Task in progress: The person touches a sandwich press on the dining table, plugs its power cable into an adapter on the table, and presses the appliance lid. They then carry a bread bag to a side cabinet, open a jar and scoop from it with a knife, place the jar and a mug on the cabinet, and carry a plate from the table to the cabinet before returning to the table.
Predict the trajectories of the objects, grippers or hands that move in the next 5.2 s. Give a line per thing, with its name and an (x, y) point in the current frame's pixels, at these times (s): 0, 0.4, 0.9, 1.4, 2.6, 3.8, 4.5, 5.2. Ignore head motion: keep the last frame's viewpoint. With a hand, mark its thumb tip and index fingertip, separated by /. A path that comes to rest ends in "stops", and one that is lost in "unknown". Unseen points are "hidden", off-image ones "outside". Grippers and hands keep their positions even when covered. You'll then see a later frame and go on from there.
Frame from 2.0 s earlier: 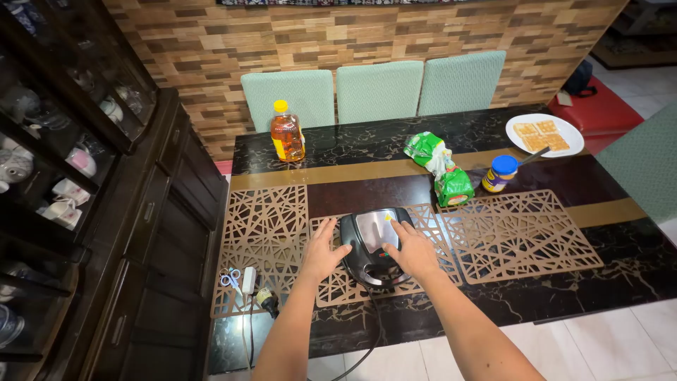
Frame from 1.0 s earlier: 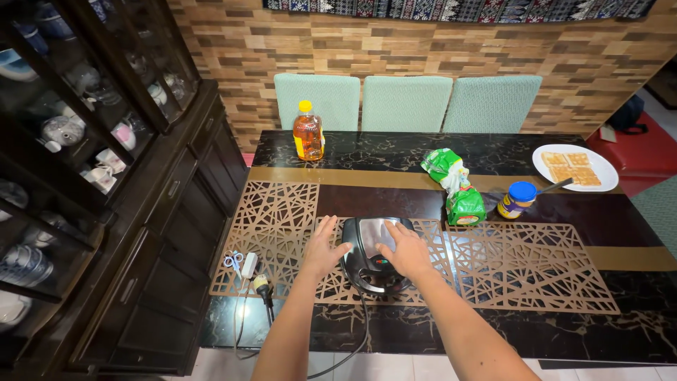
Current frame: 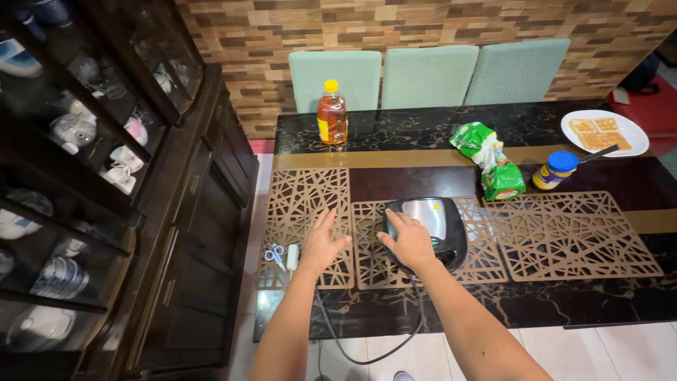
left hand: (348, 240)/(333, 209) (325, 246)/(311, 216) (313, 253)/(300, 223) (311, 268)/(296, 239) (298, 279)/(291, 263) (297, 279)/(295, 268) (292, 279)/(293, 267) (292, 277)/(293, 265)
right hand: (380, 236)/(389, 209) (360, 243)/(368, 215) (353, 250)/(362, 223) (348, 263)/(356, 237) (324, 300)/(335, 284) (326, 291)/(335, 293) (325, 281)/(330, 279) (327, 279)/(331, 278)

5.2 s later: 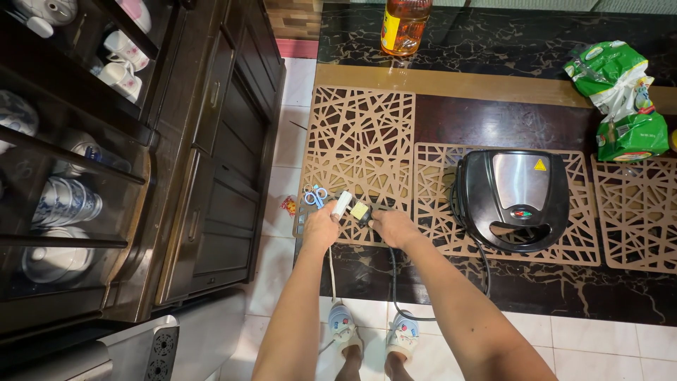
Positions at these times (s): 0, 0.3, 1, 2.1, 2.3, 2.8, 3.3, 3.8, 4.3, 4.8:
right hand: (373, 223)/(375, 221) (373, 222)/(376, 221) (376, 215)/(382, 218) (375, 212)/(380, 213) (375, 212)/(378, 211) (373, 210)/(376, 208) (371, 211)/(374, 208) (370, 211)/(372, 205) (370, 210)/(374, 206) (373, 211)/(376, 210)

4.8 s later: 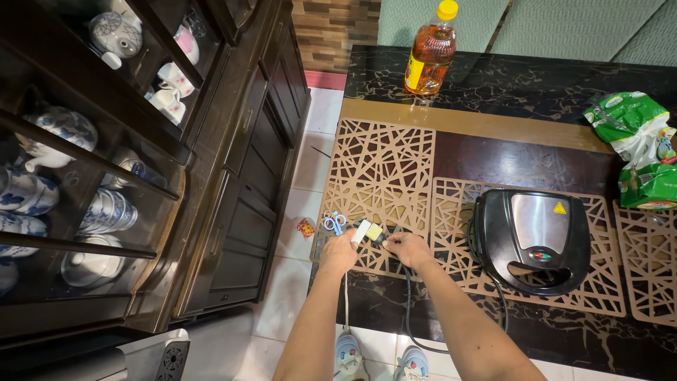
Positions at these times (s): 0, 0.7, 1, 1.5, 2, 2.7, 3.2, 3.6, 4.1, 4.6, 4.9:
left hand: (353, 244)/(354, 229) (354, 245)/(356, 234) (355, 246)/(356, 233) (355, 242)/(355, 231) (349, 230)/(344, 212) (357, 226)/(353, 206) (361, 227)/(353, 207) (362, 228)/(354, 207) (368, 227)/(359, 205) (371, 224)/(362, 202) (374, 227)/(366, 206)
right hand: (386, 246)/(389, 245) (387, 248)/(390, 245) (386, 247)/(390, 246) (384, 246)/(391, 239) (386, 233)/(393, 215) (385, 234)/(392, 214) (388, 236)/(394, 215) (392, 236)/(399, 216) (397, 234)/(403, 211) (402, 232)/(409, 211) (405, 234)/(412, 212)

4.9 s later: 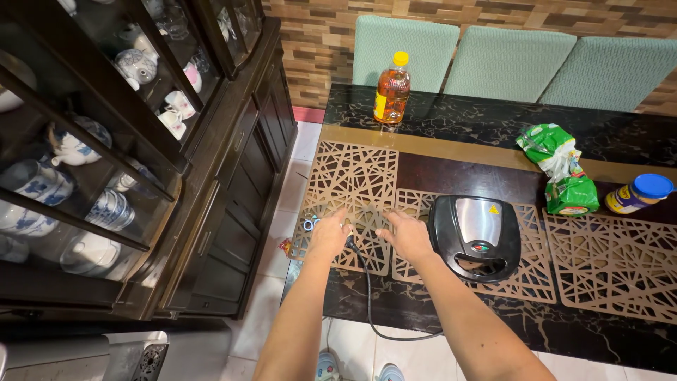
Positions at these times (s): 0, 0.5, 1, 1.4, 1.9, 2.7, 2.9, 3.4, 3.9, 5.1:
right hand: (377, 233)/(383, 214) (378, 233)/(383, 214) (378, 232)/(386, 213) (378, 233)/(385, 214) (379, 231)/(385, 214) (384, 232)/(390, 213) (385, 232)/(391, 214) (386, 231)/(393, 213) stops

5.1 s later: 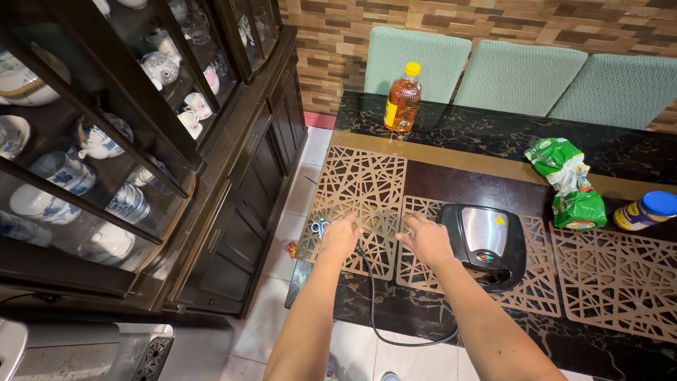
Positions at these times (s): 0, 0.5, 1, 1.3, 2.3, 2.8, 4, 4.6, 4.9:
left hand: (360, 231)/(354, 212) (359, 230)/(354, 212) (360, 229)/(353, 212) (359, 229)/(352, 213) (360, 233)/(353, 216) (360, 232)/(352, 214) (361, 232)/(354, 214) (368, 232)/(361, 213) (374, 231)/(367, 212)
right hand: (397, 236)/(403, 219) (397, 237)/(404, 219) (398, 237)/(404, 220) (398, 237)/(404, 219) (402, 237)/(408, 216) (402, 237)/(409, 218) (405, 236)/(411, 221) (416, 237)/(422, 219) (420, 236)/(429, 219)

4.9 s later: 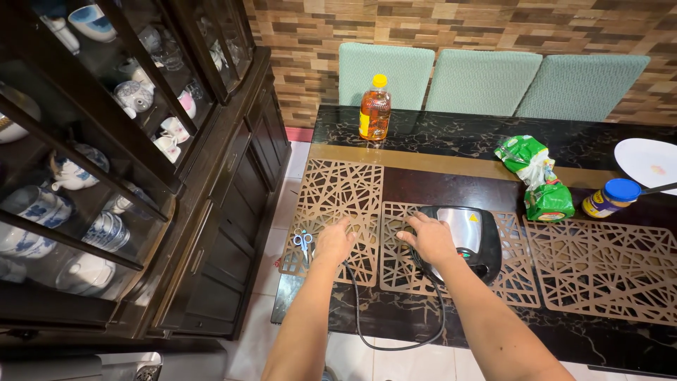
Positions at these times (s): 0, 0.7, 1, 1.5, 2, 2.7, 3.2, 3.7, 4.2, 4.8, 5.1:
left hand: (353, 235)/(346, 217) (367, 234)/(358, 221) (375, 234)/(368, 215) (390, 233)/(380, 216) (404, 231)/(395, 215) (416, 230)/(409, 212) (413, 232)/(407, 213) (412, 235)/(406, 217) (419, 237)/(412, 217) (430, 242)/(418, 222) (439, 245)/(427, 226)
right hand: (399, 236)/(406, 218) (415, 235)/(423, 218) (426, 236)/(433, 221) (440, 236)/(449, 221) (458, 238)/(466, 223) (469, 240)/(481, 223) (466, 245)/(481, 230) (462, 251)/(476, 238) (469, 254)/(484, 238) (484, 255)/(495, 238) (496, 257)/(505, 239)

